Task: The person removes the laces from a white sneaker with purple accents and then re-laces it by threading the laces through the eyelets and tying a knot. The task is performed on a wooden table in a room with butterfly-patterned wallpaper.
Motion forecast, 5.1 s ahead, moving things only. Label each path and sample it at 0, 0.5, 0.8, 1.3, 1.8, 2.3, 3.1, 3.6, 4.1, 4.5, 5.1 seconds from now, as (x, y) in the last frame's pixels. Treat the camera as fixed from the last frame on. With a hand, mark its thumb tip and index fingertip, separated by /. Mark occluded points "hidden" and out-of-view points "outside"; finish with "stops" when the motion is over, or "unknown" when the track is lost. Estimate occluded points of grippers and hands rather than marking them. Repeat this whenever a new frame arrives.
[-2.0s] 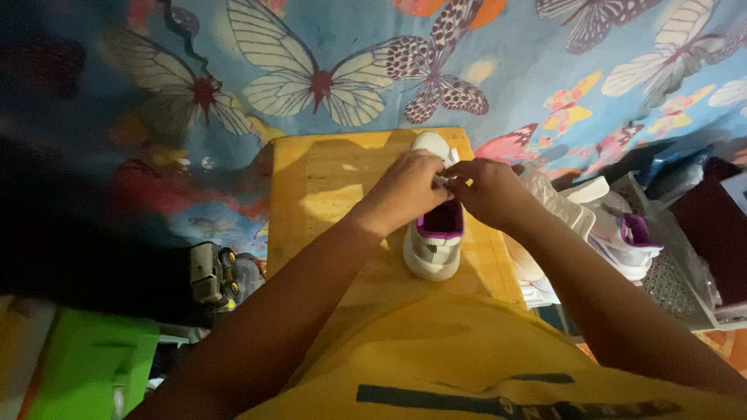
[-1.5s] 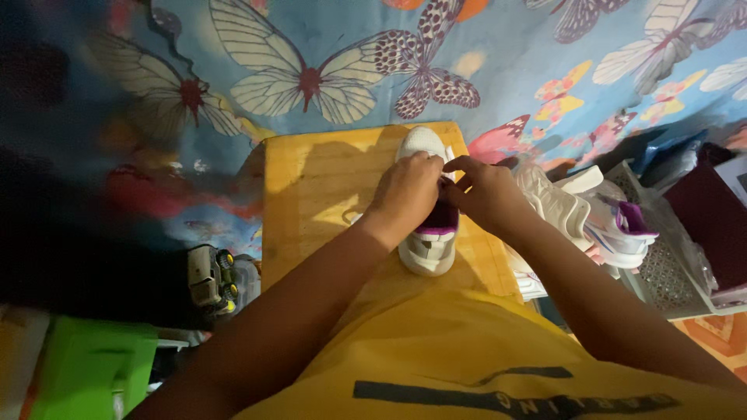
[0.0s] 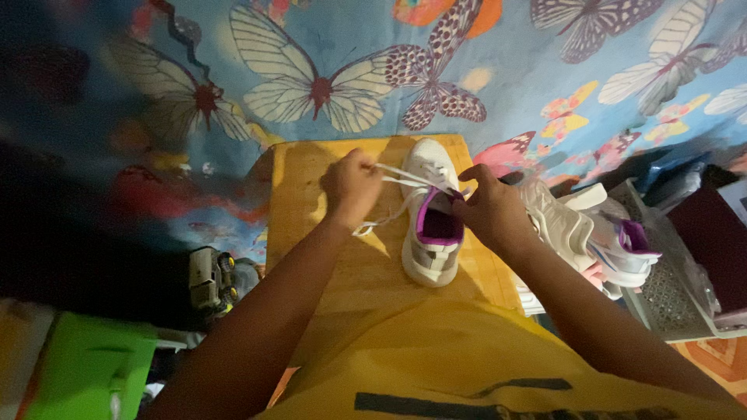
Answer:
white shoelace: (407, 181) (445, 182) (412, 182) (428, 185) (447, 180) (435, 176) (436, 181) (448, 183) (450, 189) (437, 184) (449, 189)
left hand: (380, 167)/(372, 161) (442, 192)/(440, 190) (385, 172)/(377, 174) (419, 207)/(410, 184) (429, 208)/(431, 181) (428, 207)/(427, 183) (429, 206)/(428, 185) (432, 206)/(431, 185) (428, 206)/(429, 184) (428, 208)/(426, 185) (431, 209)/(425, 167)
right hand: (454, 204)/(468, 179) (444, 203)/(465, 185) (451, 204)/(467, 183) (435, 203)/(442, 192) (474, 182)/(478, 183) (435, 196)/(438, 187) (453, 199)/(442, 186) (482, 177)/(488, 176) (490, 188)/(496, 182) (445, 199)/(448, 189) (491, 186)/(483, 187)

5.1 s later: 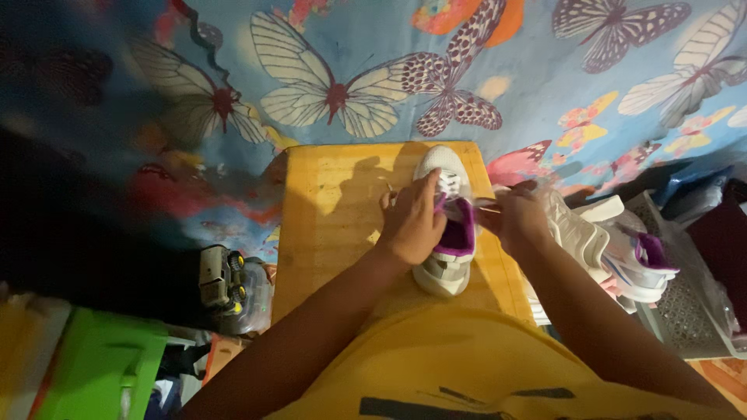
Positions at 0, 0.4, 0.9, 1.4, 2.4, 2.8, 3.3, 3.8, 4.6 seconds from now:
left hand: (439, 214)/(434, 171) (439, 214)/(447, 187) (446, 195)/(449, 187) (443, 195)/(442, 181) (448, 191)/(446, 192) (423, 179)/(423, 180) (441, 179)/(449, 173) (420, 190)/(415, 191) (439, 192)/(444, 191)
right hand: (500, 192)/(492, 193) (489, 196)/(487, 186) (461, 195)/(456, 190) (464, 188)/(465, 187) (466, 189)/(466, 187) (481, 189)/(480, 193) (469, 189)/(463, 173) (476, 195)/(482, 195) (467, 197)/(467, 194)

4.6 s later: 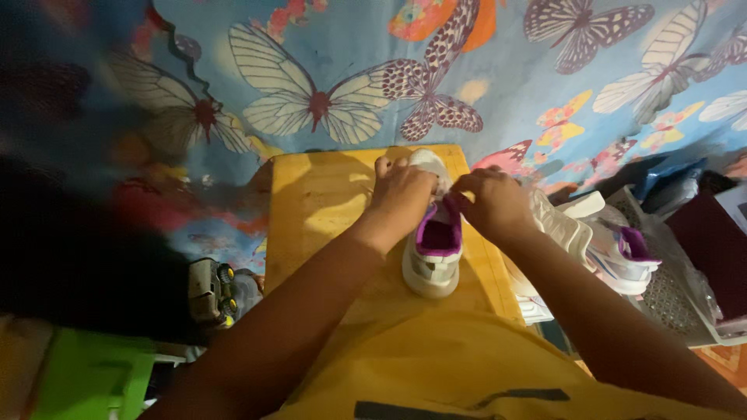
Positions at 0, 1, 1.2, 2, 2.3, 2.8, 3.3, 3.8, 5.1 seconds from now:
white shoelace: (441, 188) (431, 191) (435, 186) (432, 187) (427, 188) (444, 192) (443, 189) (457, 187) (451, 191)
left hand: (430, 192)/(435, 191) (391, 190)/(388, 192) (427, 182)/(432, 175) (405, 187)/(394, 178) (386, 190)/(373, 190) (435, 188)/(433, 188) (406, 190)/(398, 184) (443, 205)/(442, 183) (439, 193)/(436, 187)
right hand: (457, 196)/(458, 193) (478, 202)/(487, 201) (466, 192)/(464, 172) (481, 198)/(479, 208) (473, 203)/(477, 209) (455, 198)/(451, 192) (492, 192)/(485, 186) (492, 185)/(479, 182) (446, 201)/(444, 188)

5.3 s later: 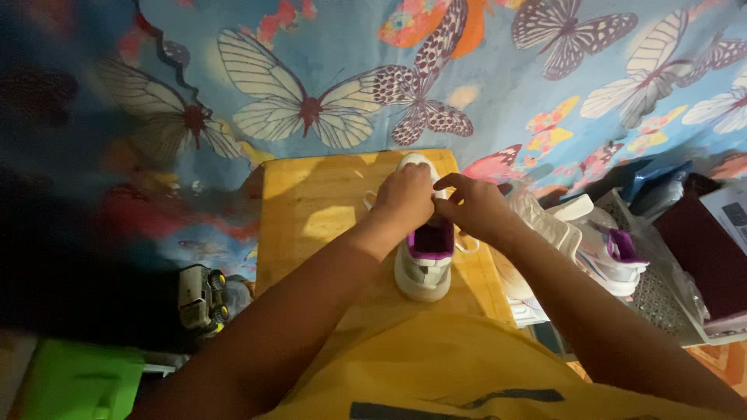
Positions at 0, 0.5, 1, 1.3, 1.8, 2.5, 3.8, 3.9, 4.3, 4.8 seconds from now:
white shoelace: (438, 191) (417, 185) (406, 181) (411, 186) (436, 190) (402, 193) (418, 186) (421, 187) (432, 189) (426, 193)
left hand: (426, 194)/(421, 182) (402, 183)/(407, 174) (381, 165)/(381, 166) (399, 180)/(398, 154) (430, 189)/(429, 184) (382, 169)/(383, 157) (426, 206)/(422, 180) (423, 204)/(422, 182) stops
right hand: (436, 204)/(439, 192) (424, 216)/(435, 196) (429, 204)/(443, 189) (441, 191)/(447, 189) (424, 209)/(448, 192) (433, 214)/(451, 197) (428, 198)/(426, 194) (426, 201)/(423, 195) (459, 185)/(464, 194) (422, 204)/(419, 193)

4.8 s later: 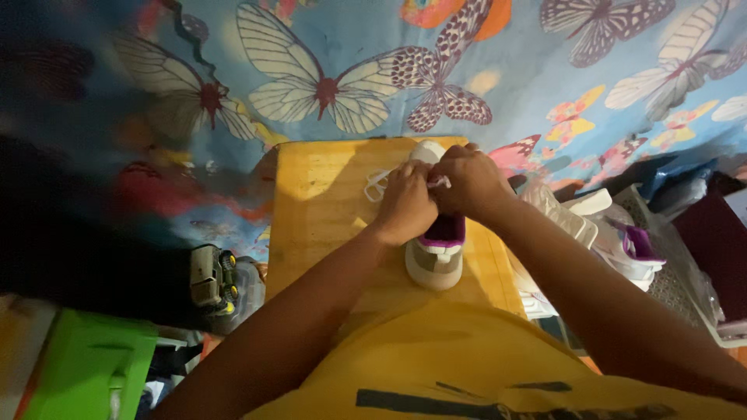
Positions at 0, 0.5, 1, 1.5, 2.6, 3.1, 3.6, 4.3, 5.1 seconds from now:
left hand: (430, 191)/(432, 169) (428, 193)/(428, 165) (428, 194)/(428, 170) (432, 197)/(432, 168) (432, 196)/(431, 172) (432, 197)/(429, 163) (429, 195)/(415, 174) stops
right hand: (434, 193)/(431, 181) (521, 186)/(526, 187) (431, 186)/(433, 180) (498, 181)/(511, 186) (436, 188)/(438, 184) (451, 178)/(454, 177) (448, 182)/(453, 181) (432, 189)/(436, 182) (432, 187)/(438, 180)

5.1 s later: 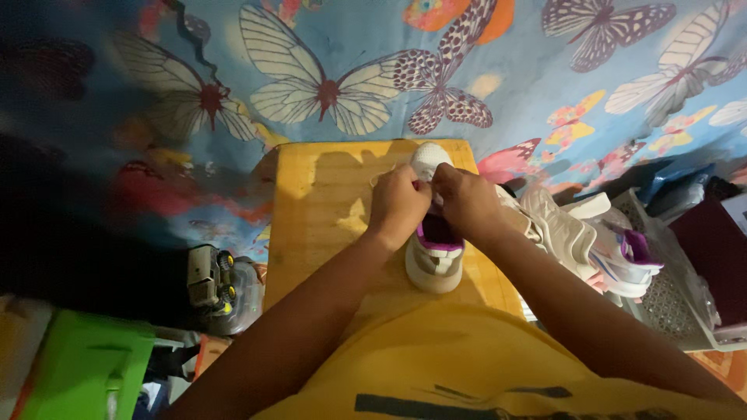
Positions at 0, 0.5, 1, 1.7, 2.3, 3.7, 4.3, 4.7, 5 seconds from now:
white shoelace: (430, 183) (438, 185) (447, 179) (432, 175) (442, 175) (443, 180) (431, 173) (445, 173) (448, 179)
left hand: (423, 182)/(416, 182) (422, 179)/(415, 180) (423, 180)/(417, 179) (426, 180)/(419, 179) (422, 179)/(416, 177) (425, 183)/(420, 171) (422, 185)/(417, 177) (438, 187)/(437, 179) (442, 192)/(436, 172)
right hand: (432, 190)/(439, 183) (455, 194)/(458, 191) (481, 184)/(473, 184) (434, 182)/(437, 180) (472, 175)/(469, 175) (473, 198)/(469, 196) (442, 174)/(443, 170) (446, 182)/(447, 171) (452, 199)/(460, 183)

